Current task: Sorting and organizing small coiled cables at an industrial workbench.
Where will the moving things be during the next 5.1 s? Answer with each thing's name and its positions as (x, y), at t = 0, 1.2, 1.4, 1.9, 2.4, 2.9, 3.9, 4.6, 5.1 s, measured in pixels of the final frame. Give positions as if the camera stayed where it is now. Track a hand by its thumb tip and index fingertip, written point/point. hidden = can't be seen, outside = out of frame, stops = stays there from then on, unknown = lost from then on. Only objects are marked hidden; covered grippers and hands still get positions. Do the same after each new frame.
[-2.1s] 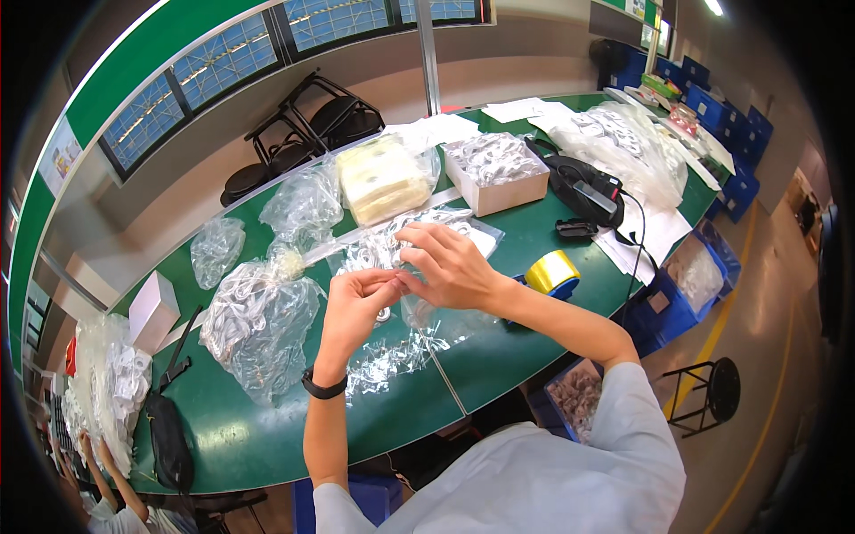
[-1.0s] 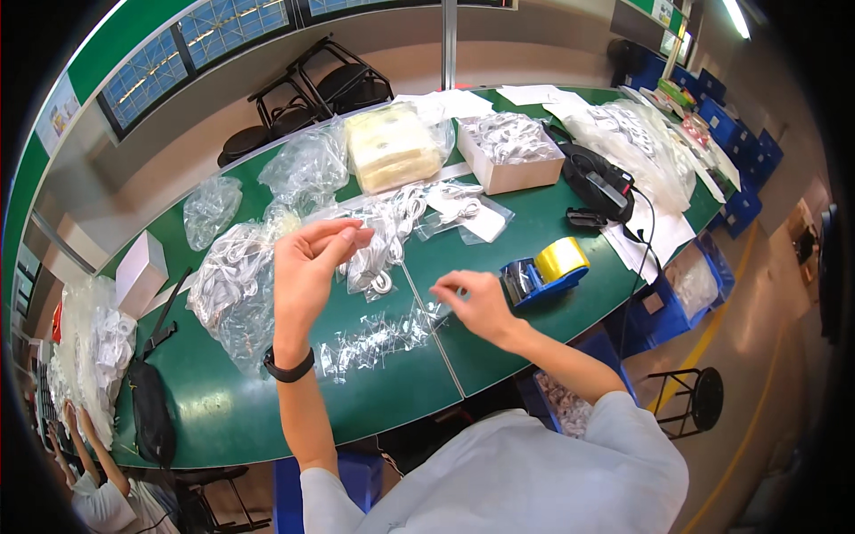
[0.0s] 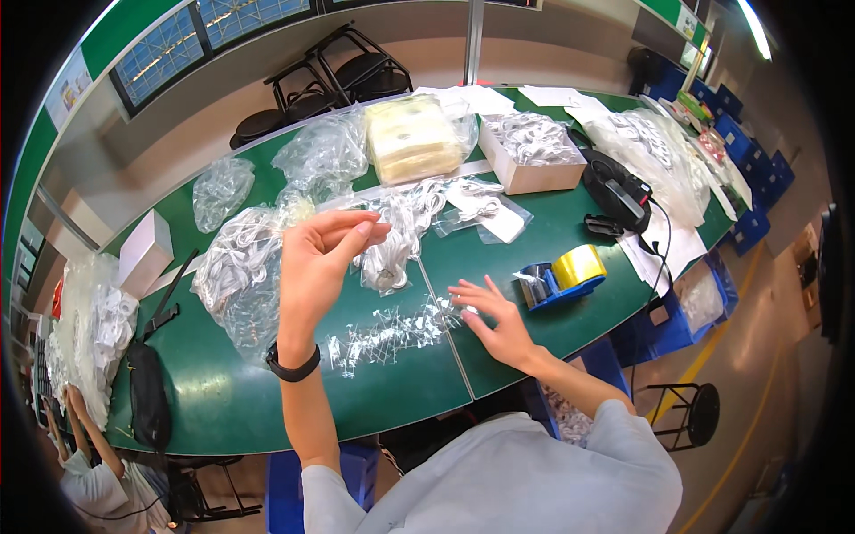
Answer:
small clear bag with coiled white cable: (382, 260) (455, 272) (456, 287) (470, 312) (467, 289) (462, 271) hidden hidden hidden
small clear bag with coiled white cable: (469, 208) (469, 208) (469, 208) (469, 208) (469, 208) (461, 214) (452, 221) (400, 241) (403, 241)
left hand: (364, 223)/(373, 216) (404, 251)/(408, 234) (402, 270)/(412, 249) (403, 328)/(421, 318) (435, 298)/(420, 241) (408, 250)/(410, 244) (392, 236)/(387, 218) (383, 205)/(392, 202) (383, 213)/(388, 202)
right hand: (467, 315)/(453, 303) (468, 235)/(461, 223) (485, 255)/(477, 240) (501, 295)/(493, 294) (481, 269)/(482, 253) (462, 231)/(464, 229) (466, 234)/(463, 216) (394, 246)/(414, 223) (417, 199)/(414, 187)

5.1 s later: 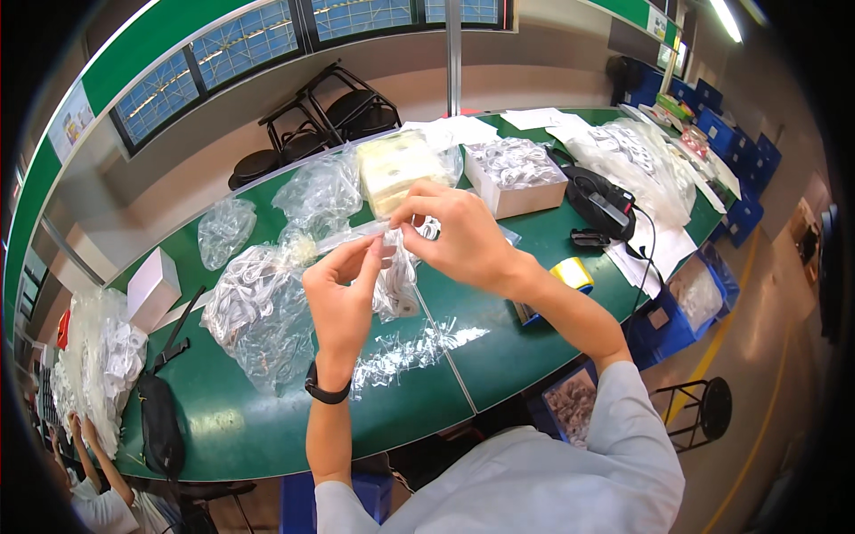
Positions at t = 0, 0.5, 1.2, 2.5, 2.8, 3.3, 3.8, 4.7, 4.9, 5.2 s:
small clear bag with coiled white cable: (398, 270) (393, 282) (408, 294) hidden (382, 283) (406, 284) (396, 277) (391, 279) (391, 276) (392, 272)
left hand: (377, 244)/(381, 234) (381, 251)/(381, 244) (393, 259)/(398, 250) unknown
right hand: (407, 230)/(403, 220) (396, 250)/(390, 240) (403, 244)/(404, 239) (456, 376)/(446, 347) (465, 357)/(454, 328) (427, 285)/(421, 259) (412, 284)/(425, 258) (398, 252)/(399, 245) (400, 245)/(400, 240) (396, 238)/(394, 228)

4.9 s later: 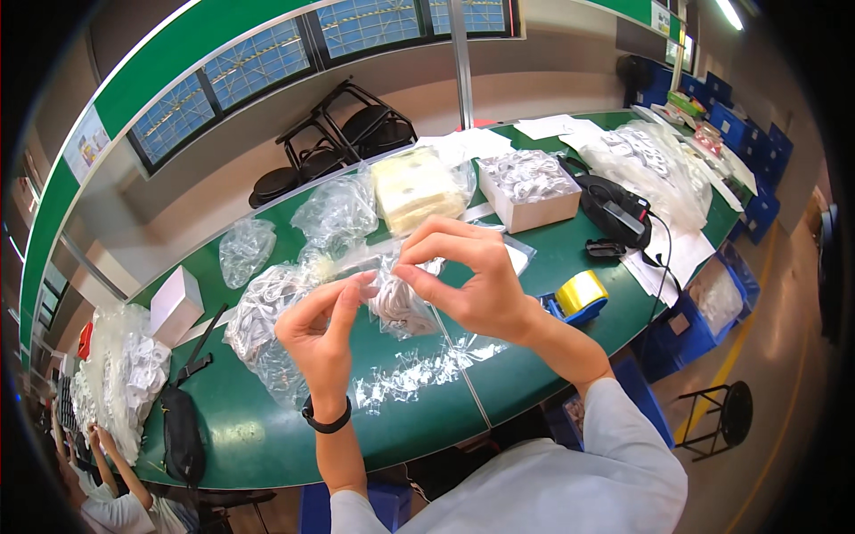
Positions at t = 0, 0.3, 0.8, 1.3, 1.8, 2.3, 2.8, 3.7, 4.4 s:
small clear bag with coiled white cable: (398, 302) (399, 299) (404, 320) (414, 347) (415, 342) (419, 322) (413, 295) (464, 226) (492, 178)
left hand: (351, 286)/(360, 278) (348, 287)/(346, 269) (353, 310)/(349, 293) (364, 337)/(355, 333) (366, 344)/(362, 339) (371, 337)/(365, 321) (401, 291)/(373, 263) (373, 264)/(377, 257) (321, 250)/(342, 244)
right hand: (407, 272)/(406, 267) (403, 266)/(400, 255) (419, 283)/(399, 274) (444, 310)/(424, 318) (451, 316)/(436, 323) (458, 311)/(431, 308) (433, 285)/(414, 271) (469, 183)/(469, 182) (484, 170)/(485, 168)

